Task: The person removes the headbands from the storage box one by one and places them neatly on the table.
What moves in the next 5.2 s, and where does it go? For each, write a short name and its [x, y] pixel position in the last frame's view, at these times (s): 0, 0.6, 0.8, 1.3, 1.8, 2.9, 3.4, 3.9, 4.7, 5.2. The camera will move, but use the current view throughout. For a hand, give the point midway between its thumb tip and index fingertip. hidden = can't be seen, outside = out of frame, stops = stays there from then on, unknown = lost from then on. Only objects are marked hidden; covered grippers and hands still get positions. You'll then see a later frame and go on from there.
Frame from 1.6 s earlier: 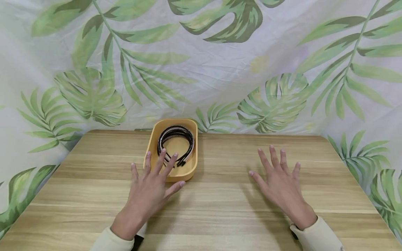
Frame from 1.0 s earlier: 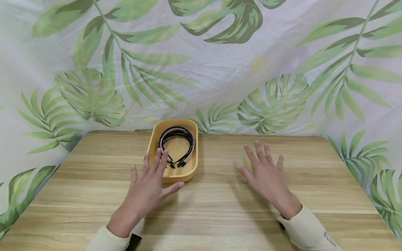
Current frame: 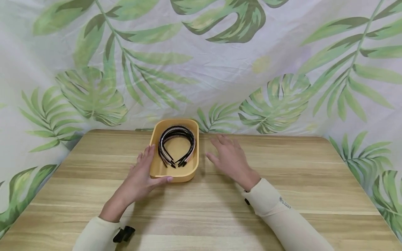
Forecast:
thin black headband: [177, 144] [177, 144] [177, 144] [177, 144] [177, 144] [178, 145] [177, 144] [178, 144] [179, 138] [187, 136]
right hand: [201, 145] [187, 140] [183, 138] [178, 133] [176, 130] [175, 128] [176, 129] [175, 128] [178, 123] [186, 121]

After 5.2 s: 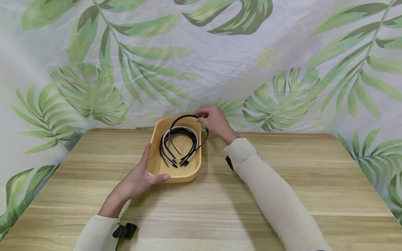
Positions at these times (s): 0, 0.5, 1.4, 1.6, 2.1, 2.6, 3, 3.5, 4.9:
thin black headband: [188, 135] [208, 135] [223, 142] [223, 143] [220, 147] stops
right hand: [188, 118] [205, 119] [219, 127] [219, 129] [218, 132] [217, 132] stops

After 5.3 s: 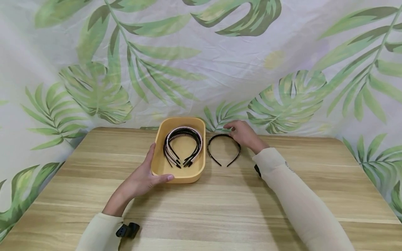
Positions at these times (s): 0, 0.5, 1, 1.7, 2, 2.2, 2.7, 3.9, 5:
right hand: [219, 130] [215, 129] [205, 125] [192, 125] [186, 127] [184, 128] [182, 128] [178, 128] [179, 128]

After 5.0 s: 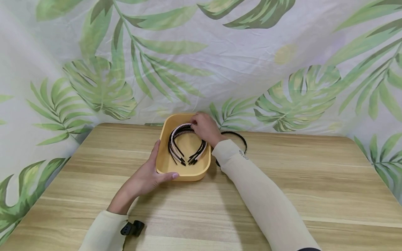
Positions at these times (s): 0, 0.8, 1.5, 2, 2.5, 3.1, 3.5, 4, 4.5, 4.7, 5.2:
pale pink toothed headband: [188, 142] [189, 141] [189, 137] [201, 137] [222, 137] [240, 141] [254, 146] [263, 150] [267, 153] stops
right hand: [183, 125] [183, 123] [185, 118] [197, 118] [217, 118] [235, 122] [248, 127] [256, 133] [259, 136] stops

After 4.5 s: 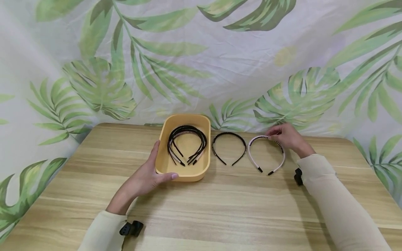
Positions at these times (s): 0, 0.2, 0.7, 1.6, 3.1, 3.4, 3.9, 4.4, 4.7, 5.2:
right hand: [259, 136] [259, 137] [257, 137] [257, 138] [254, 133] [246, 131] [231, 131] [214, 130] [204, 129] [194, 128]

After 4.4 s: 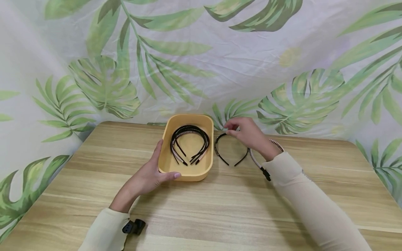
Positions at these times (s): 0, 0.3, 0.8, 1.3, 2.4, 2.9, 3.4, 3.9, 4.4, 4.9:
right hand: [217, 131] [207, 129] [197, 128] [189, 127] [185, 126] stops

